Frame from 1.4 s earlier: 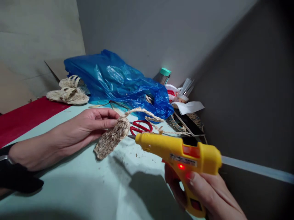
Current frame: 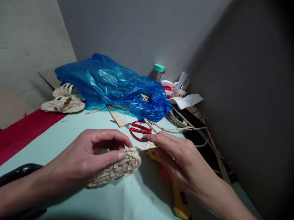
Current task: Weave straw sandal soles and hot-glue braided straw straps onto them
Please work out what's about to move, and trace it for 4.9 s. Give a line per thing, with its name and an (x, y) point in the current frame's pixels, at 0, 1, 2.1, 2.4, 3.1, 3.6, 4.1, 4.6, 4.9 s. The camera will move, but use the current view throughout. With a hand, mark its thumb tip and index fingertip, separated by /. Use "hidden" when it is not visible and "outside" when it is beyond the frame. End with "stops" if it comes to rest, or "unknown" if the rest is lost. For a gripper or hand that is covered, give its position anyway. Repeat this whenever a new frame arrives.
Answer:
woven straw sandal sole: (116, 169) (116, 168) (114, 162) (114, 162) (117, 163) (117, 163) (118, 162) (115, 153) (120, 154)
braided straw strand: (147, 146) (143, 152) (142, 150) (141, 149) (167, 138) (167, 136) (166, 135) (167, 131) (165, 130)
left hand: (130, 151)/(132, 150) (130, 152)/(133, 147) (127, 142)/(127, 137) (128, 140)/(127, 136) (127, 141)/(126, 135) (130, 141)/(129, 136) (129, 138)/(127, 135) (121, 128)/(116, 123) (120, 129)/(120, 126)
right hand: (156, 147)/(142, 143) (161, 159)/(148, 157) (154, 160)/(143, 159) (152, 160)/(141, 162) (141, 163)/(135, 171) (143, 163)/(135, 160) (150, 169)/(138, 144) (131, 140)/(124, 141) (135, 139)/(126, 134)

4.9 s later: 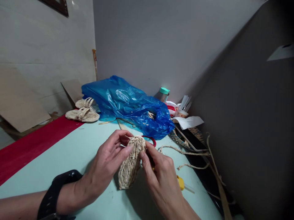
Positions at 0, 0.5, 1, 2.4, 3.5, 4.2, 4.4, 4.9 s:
woven straw sandal sole: (130, 163) (134, 170) (134, 172) (134, 171) (140, 166) (136, 170) (133, 169) (128, 172)
braided straw strand: (168, 147) (169, 149) (169, 149) (170, 150) (172, 149) (170, 151) (170, 152) (171, 155)
left hand: (133, 142)/(133, 139) (137, 148)/(138, 139) (137, 150)/(139, 145) (136, 155)/(141, 148) (125, 131)/(124, 134) (132, 136)/(132, 141) (139, 150)/(139, 138) (137, 148)/(136, 140)
right hand: (143, 152)/(136, 147) (144, 159)/(136, 160) (143, 160)/(136, 161) (142, 165)/(135, 160) (151, 153)/(144, 150) (146, 158)/(139, 152) (145, 159)/(140, 148) (142, 162)/(141, 141)

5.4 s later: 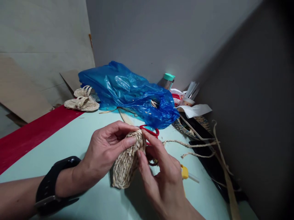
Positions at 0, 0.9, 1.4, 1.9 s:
woven straw sandal sole: (127, 160) (132, 160) (137, 168) (140, 175)
braided straw strand: (174, 142) (176, 141) (177, 140) (145, 144)
left hand: (139, 138)/(139, 131) (140, 139)/(143, 132) (140, 143)/(140, 134) (138, 144)/(141, 140)
right hand: (142, 153)/(141, 133) (142, 150)/(140, 137) (143, 150)/(134, 142) (154, 144)/(146, 148)

